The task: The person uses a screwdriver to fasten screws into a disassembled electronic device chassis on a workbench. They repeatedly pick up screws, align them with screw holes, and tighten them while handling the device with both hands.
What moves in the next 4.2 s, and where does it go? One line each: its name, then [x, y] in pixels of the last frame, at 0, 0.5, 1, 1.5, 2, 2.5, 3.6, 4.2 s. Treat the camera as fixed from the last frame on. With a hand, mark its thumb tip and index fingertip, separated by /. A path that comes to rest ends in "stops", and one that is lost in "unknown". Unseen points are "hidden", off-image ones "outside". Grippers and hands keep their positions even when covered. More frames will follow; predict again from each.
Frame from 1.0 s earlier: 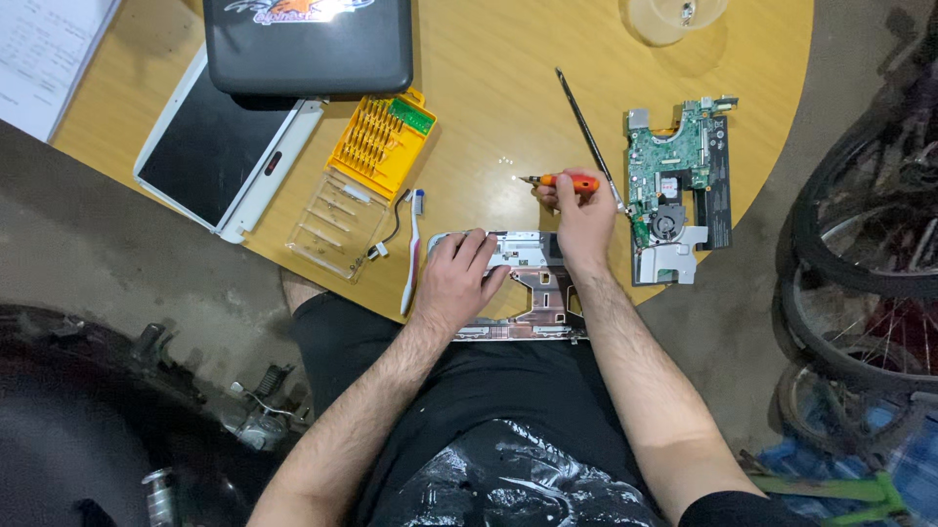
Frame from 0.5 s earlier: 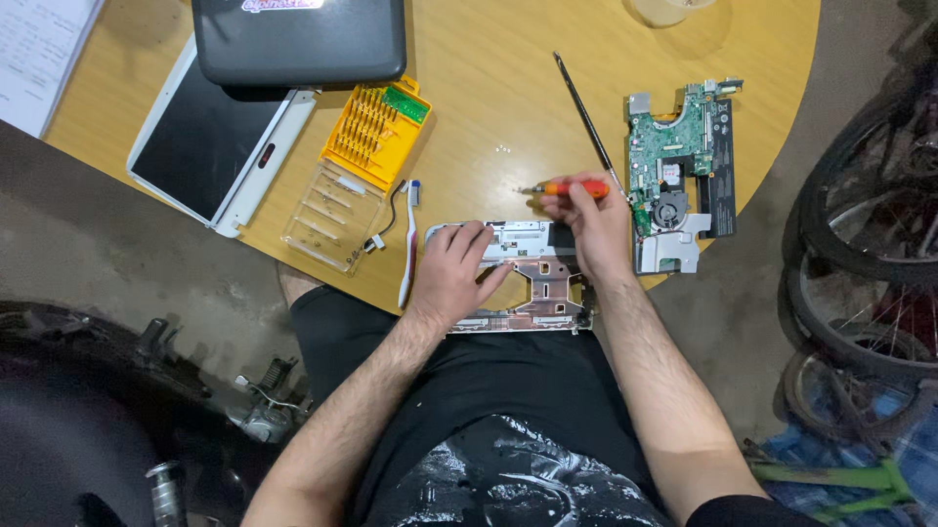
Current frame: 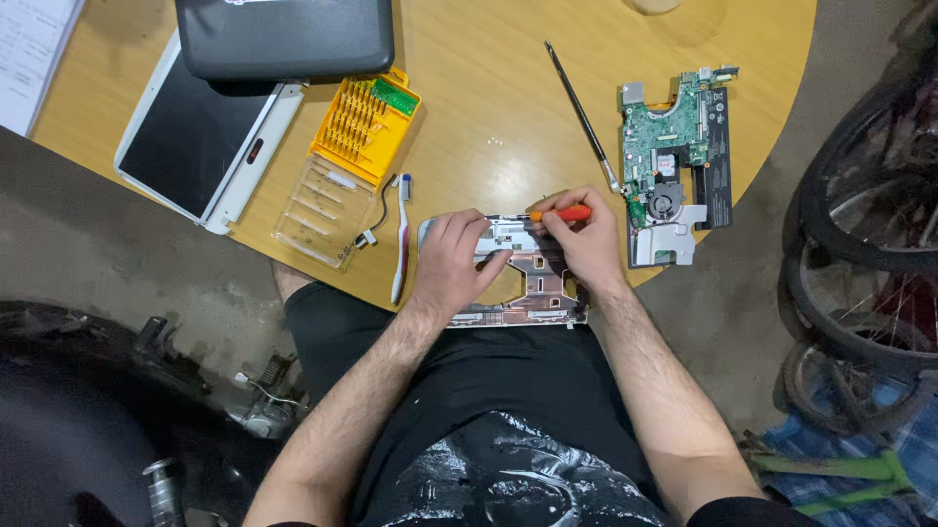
orange-red screwdriver: [558, 214] [579, 212] [578, 215] [577, 213] [582, 216] [578, 218] [573, 217] [566, 218]
left hand: [506, 250]/[489, 224] [510, 248]/[493, 224] [534, 251]/[521, 227] [536, 252]/[526, 220] [542, 265]/[523, 220] [543, 270]/[523, 223] [540, 261]/[524, 222] [540, 262]/[521, 222]
right hand: [545, 213]/[559, 204] [575, 208]/[589, 200] [568, 209]/[582, 204] [568, 206]/[582, 202] [575, 206]/[587, 205] [565, 213]/[583, 206] [565, 214]/[579, 208] [554, 222]/[566, 215]

